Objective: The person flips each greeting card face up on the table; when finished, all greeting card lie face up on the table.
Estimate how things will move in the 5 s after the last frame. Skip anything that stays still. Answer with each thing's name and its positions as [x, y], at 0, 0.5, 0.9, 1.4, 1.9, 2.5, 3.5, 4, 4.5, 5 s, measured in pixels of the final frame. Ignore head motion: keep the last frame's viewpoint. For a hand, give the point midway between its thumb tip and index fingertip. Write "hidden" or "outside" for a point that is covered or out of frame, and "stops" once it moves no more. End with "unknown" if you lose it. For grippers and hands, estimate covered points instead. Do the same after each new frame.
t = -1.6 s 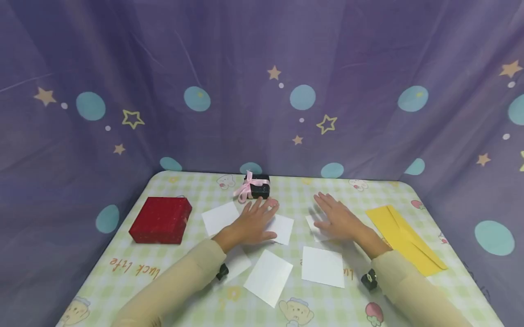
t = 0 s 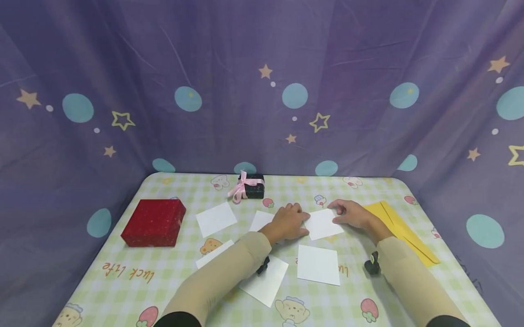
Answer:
greeting card with red calligraphy: [323, 224] [322, 223] [322, 223] [324, 212] [323, 202] [325, 209] stops
left hand: [303, 224] [302, 222] [301, 221] [305, 206] [307, 208] [306, 221] [306, 218] [305, 220] stops
right hand: [324, 214] [326, 214] [326, 214] [331, 202] [331, 206] [335, 209] [332, 211] [332, 212] [332, 212] [332, 217]

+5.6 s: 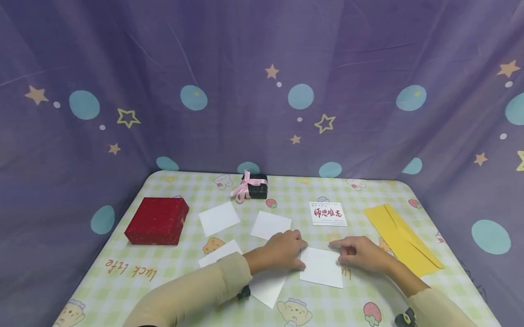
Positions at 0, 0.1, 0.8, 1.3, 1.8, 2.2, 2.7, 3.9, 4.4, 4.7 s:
greeting card with red calligraphy: [322, 267] [322, 267] [321, 268] [321, 268] [321, 257] [324, 232] [327, 238] [337, 244] stops
left hand: [300, 256] [301, 259] [300, 261] [301, 259] [303, 245] [302, 243] [307, 244] [320, 251] stops
right hand: [327, 253] [327, 256] [328, 259] [328, 259] [332, 248] [337, 241] [336, 238] [346, 245] stops

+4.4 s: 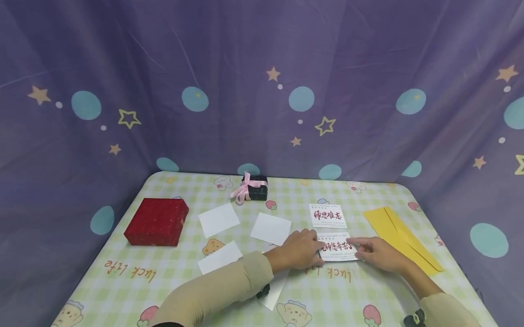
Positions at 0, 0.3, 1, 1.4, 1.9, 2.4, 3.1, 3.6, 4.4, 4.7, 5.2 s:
greeting card with pink carnations: [271, 229] [271, 229] [271, 229] [273, 230] [272, 230] [272, 230] [272, 228] [275, 224] [284, 203] [285, 205] [287, 211]
left hand: [320, 255] [318, 254] [269, 220] [255, 224] [253, 224] [253, 225] [253, 223] [257, 216] [265, 209] [265, 212] [268, 219]
right hand: [345, 248] [343, 248] [305, 223] [283, 223] [281, 225] [279, 227] [280, 224] [283, 220] [289, 206] [291, 204] [292, 210]

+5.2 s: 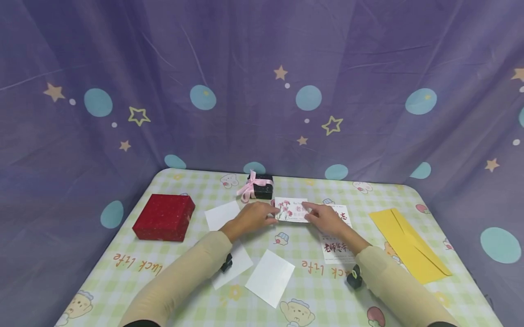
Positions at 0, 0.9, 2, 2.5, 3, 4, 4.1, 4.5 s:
left hand: [273, 217] [277, 221] [275, 225] [271, 230] [256, 257] [251, 277] stops
right hand: [297, 209] [299, 214] [298, 213] [294, 219] [277, 246] [267, 257] stops

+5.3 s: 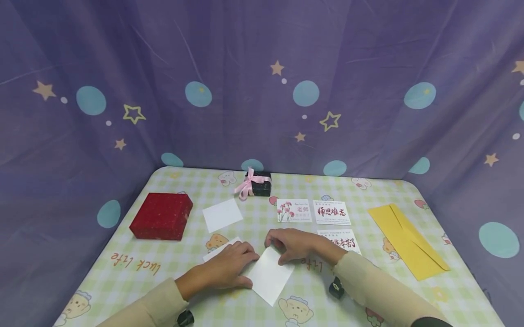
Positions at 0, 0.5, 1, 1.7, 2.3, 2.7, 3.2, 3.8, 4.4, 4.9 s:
greeting card with red blossom branch: [269, 275] [269, 271] [271, 252] [274, 225] [284, 234] [292, 239] [296, 244] [297, 245] [298, 245] [298, 238]
left hand: [250, 271] [251, 264] [257, 251] [253, 238] [265, 246] [272, 251] [278, 255] [279, 255] [278, 258] [249, 229]
right hand: [267, 256] [270, 253] [277, 233] [281, 224] [290, 232] [298, 236] [303, 242] [303, 243] [302, 242] [288, 219]

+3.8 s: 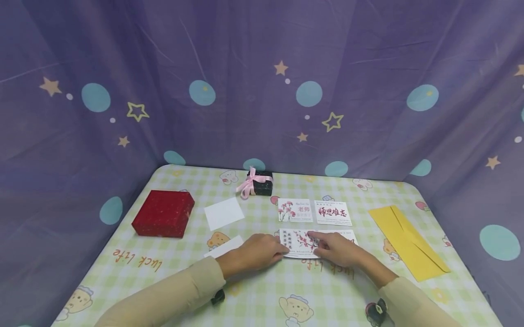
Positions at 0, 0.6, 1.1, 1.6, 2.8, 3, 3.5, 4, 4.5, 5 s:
greeting card with sunflowers: [224, 213] [224, 213] [224, 213] [229, 212] [224, 212] [224, 213] [226, 212] [226, 211] [224, 195] [234, 205]
left hand: [280, 254] [279, 258] [250, 228] [214, 214] [206, 216] [206, 216] [206, 215] [205, 211] [204, 201] [213, 205]
right hand: [304, 242] [303, 242] [289, 219] [243, 203] [229, 202] [229, 202] [231, 202] [234, 203] [231, 197] [241, 200]

